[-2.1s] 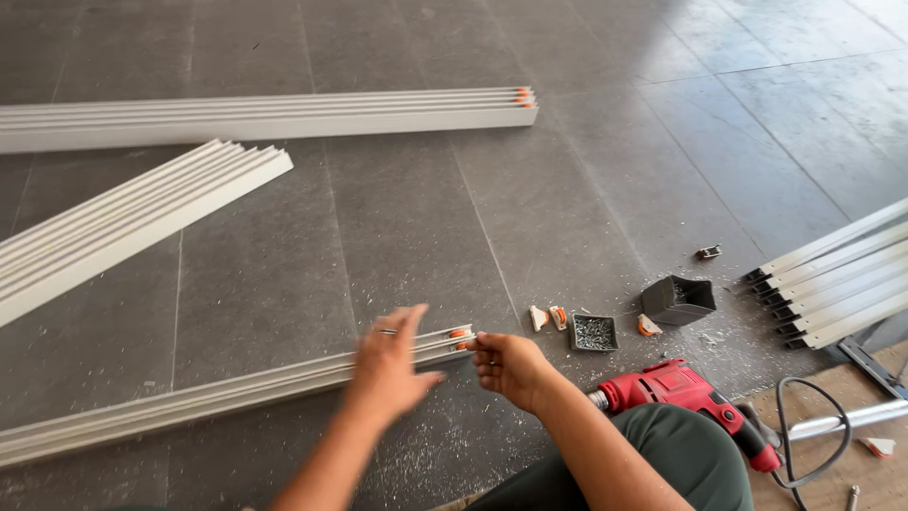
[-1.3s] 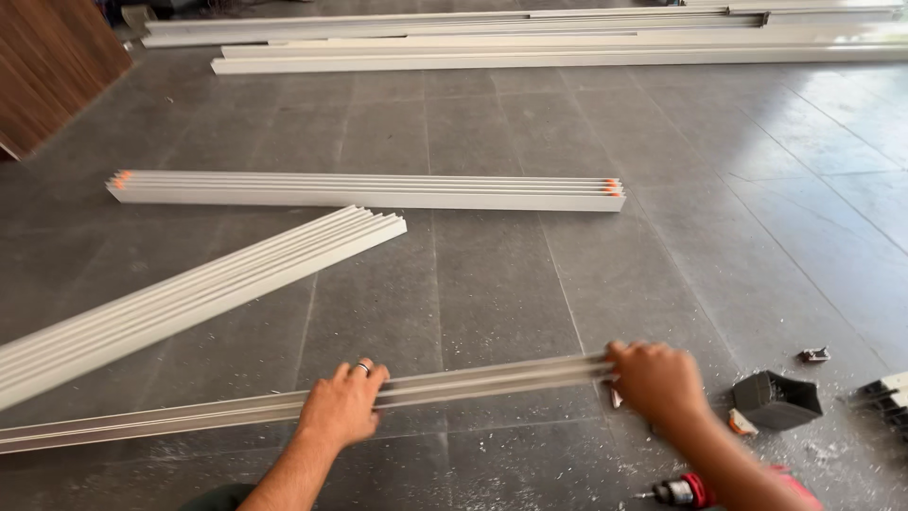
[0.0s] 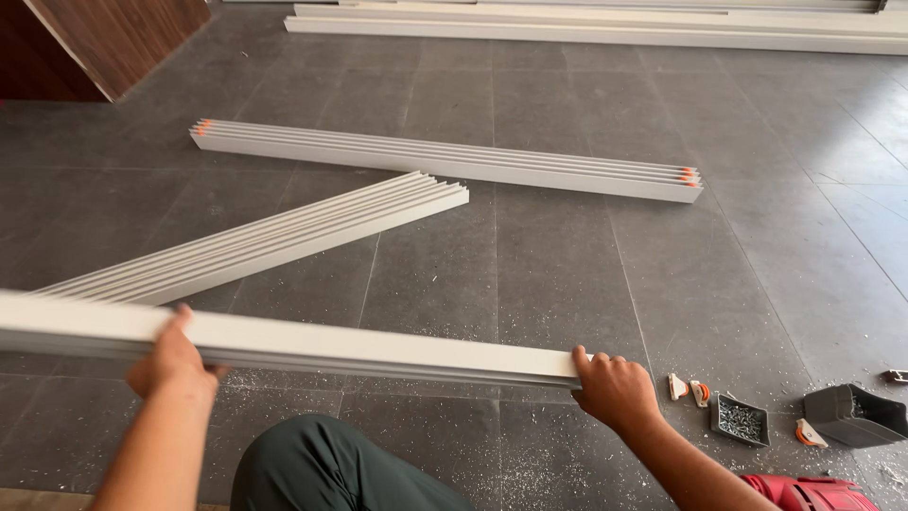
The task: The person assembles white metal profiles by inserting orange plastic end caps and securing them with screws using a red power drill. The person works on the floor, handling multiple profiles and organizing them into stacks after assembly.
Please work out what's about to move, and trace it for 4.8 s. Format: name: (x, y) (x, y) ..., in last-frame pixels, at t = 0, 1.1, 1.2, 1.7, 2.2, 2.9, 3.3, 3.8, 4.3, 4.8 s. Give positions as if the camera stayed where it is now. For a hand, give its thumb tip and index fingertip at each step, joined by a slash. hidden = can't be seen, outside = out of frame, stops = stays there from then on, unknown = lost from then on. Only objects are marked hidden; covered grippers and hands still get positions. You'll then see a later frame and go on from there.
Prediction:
pair of white metal profiles: (270, 345) (394, 407) stops
orange and white roller end cap: (699, 393) (699, 393) (699, 393) (697, 383) (624, 385) (602, 388) (595, 385) stops
orange and white roller end cap: (677, 386) (677, 386) (677, 386) (677, 386) (677, 386) (677, 386) (676, 382) (626, 402) (620, 468) (619, 475)
left hand: (185, 309)/(176, 333) (521, 388)/(511, 349) (563, 416)/(557, 374) (539, 426)/(524, 389) (539, 427)/(522, 396) (542, 429)/(522, 398) (541, 428)/(523, 396) (539, 428)/(522, 395) (536, 425)/(521, 395) (531, 425)/(522, 390)
right hand: (574, 393)/(582, 348) (648, 405)/(636, 392) (662, 407)/(649, 393) (704, 396)/(705, 392) (623, 407)/(617, 395) (611, 423)/(606, 405) (664, 386)/(684, 379) (642, 410)/(639, 408) (614, 447)/(624, 434) (614, 470)/(616, 455)

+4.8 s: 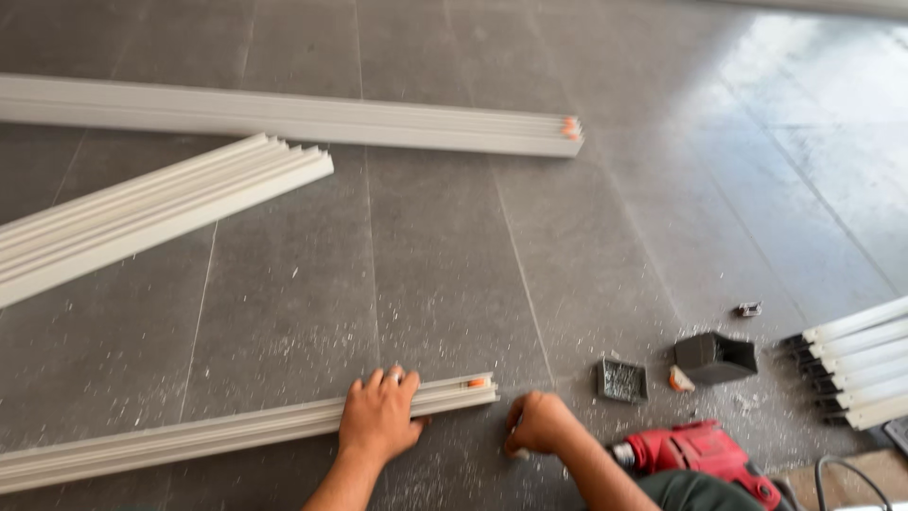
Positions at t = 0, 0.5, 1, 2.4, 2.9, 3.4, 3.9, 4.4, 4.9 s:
orange and white roller end cap: (518, 451) (514, 416) (511, 383) (499, 375) (508, 386) (511, 389) (511, 391) (496, 396) (488, 399)
right hand: (513, 448)/(515, 430) (512, 435)/(518, 426) (512, 371)/(522, 382) (506, 360)/(509, 376) (514, 369)/(520, 388) (523, 390)/(521, 389) (530, 395)/(526, 390) (513, 392)/(512, 389) (516, 400)/(504, 387)

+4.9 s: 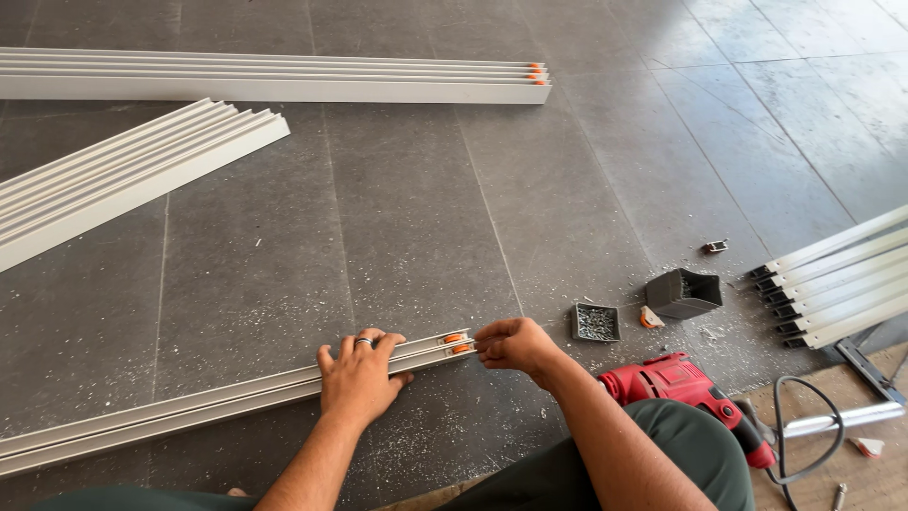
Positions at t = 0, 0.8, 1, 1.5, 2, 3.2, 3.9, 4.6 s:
red power drill: (672, 386) (672, 386) (672, 386) (670, 388) (658, 379) (562, 304) (527, 303) (509, 306)
left hand: (411, 380)/(399, 340) (534, 372)/(525, 344) (543, 368)/(539, 358) (535, 399)/(543, 399) (529, 384)/(536, 384) (446, 357)/(454, 321) (456, 387)/(465, 346) (453, 381)/(461, 347)
right hand: (490, 349)/(478, 338) (540, 359)/(530, 342) (545, 358)/(532, 341) (682, 360)/(697, 368) (675, 345)/(689, 373) (580, 332)/(558, 287) (532, 348)/(519, 293) (522, 357)/(505, 309)

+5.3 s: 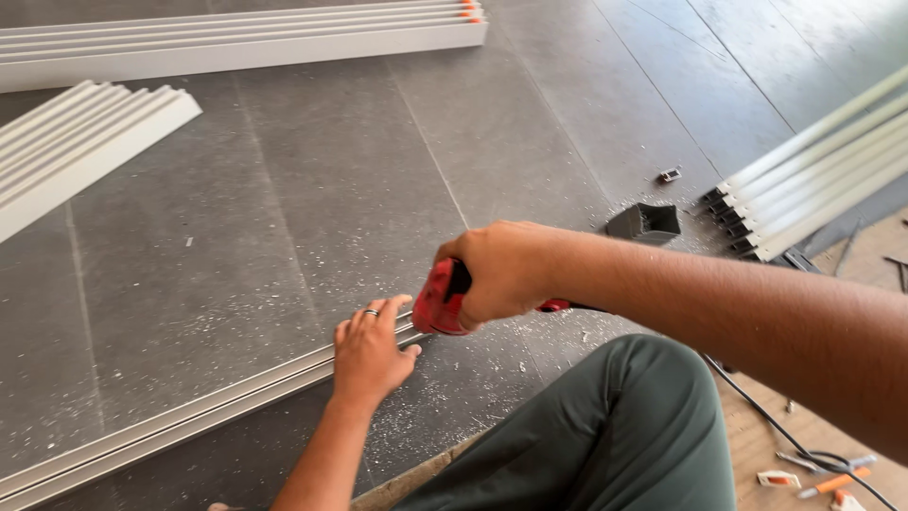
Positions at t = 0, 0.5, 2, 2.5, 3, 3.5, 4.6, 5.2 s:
red power drill: (447, 295) (432, 302) (424, 305) (422, 303) (419, 305) (419, 305) (427, 312) (564, 217)
right hand: (476, 325)/(449, 278) (474, 328)/(440, 288) (470, 327)/(428, 286) (473, 327)/(427, 284) (468, 327)/(425, 288) (468, 328)/(425, 288) (470, 329)/(424, 291) (574, 227)/(551, 194)

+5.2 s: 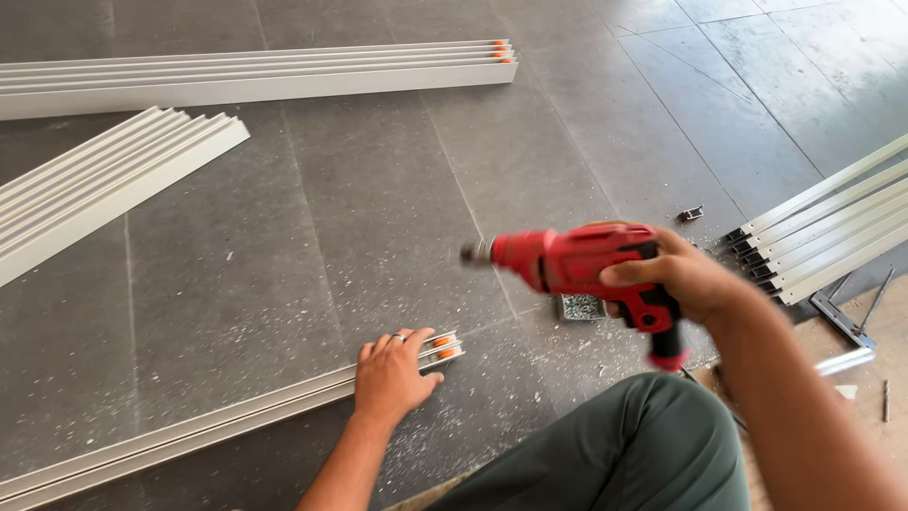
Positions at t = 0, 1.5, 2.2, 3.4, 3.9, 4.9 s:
red power drill: (596, 267) (626, 255) (585, 275) (559, 292) (538, 302) (481, 311)
small metal screw: hidden hidden (429, 262) (421, 289) hidden hidden
left hand: (437, 376)/(427, 328) (520, 309)/(510, 297) (427, 259)/(433, 259) (410, 298)/(414, 288) (438, 365)/(446, 337) (439, 369)/(440, 336)
right hand: (606, 279)/(583, 243) (641, 252)/(617, 250) (606, 282)/(575, 254) (579, 316)/(553, 269) (548, 335)/(512, 277) (501, 347)/(475, 296)

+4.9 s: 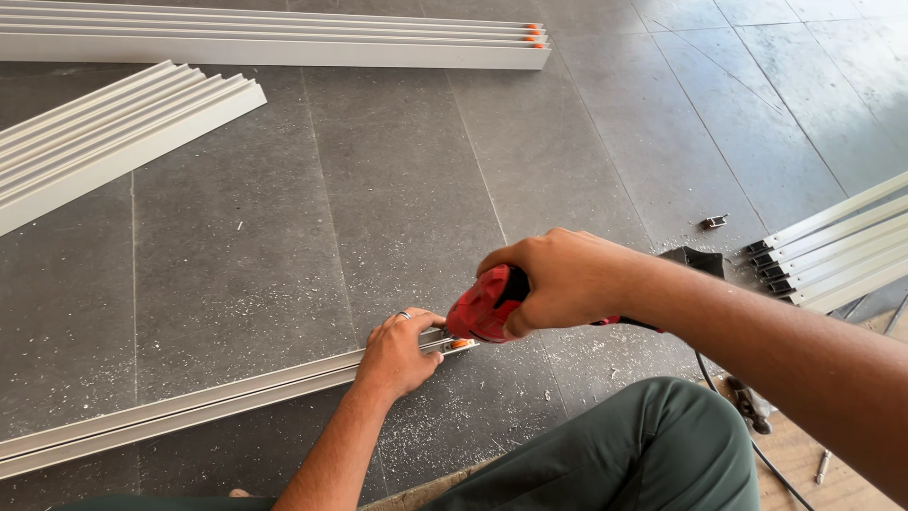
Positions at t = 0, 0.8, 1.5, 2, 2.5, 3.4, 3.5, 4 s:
red power drill: (494, 302) (458, 315) stops
right hand: (513, 342)/(488, 285) (485, 323)/(472, 306) (496, 322)/(465, 297) (506, 336)/(464, 294) (509, 334)/(469, 294) (510, 336)/(469, 291) (509, 336)/(466, 288) (502, 337)/(464, 292)

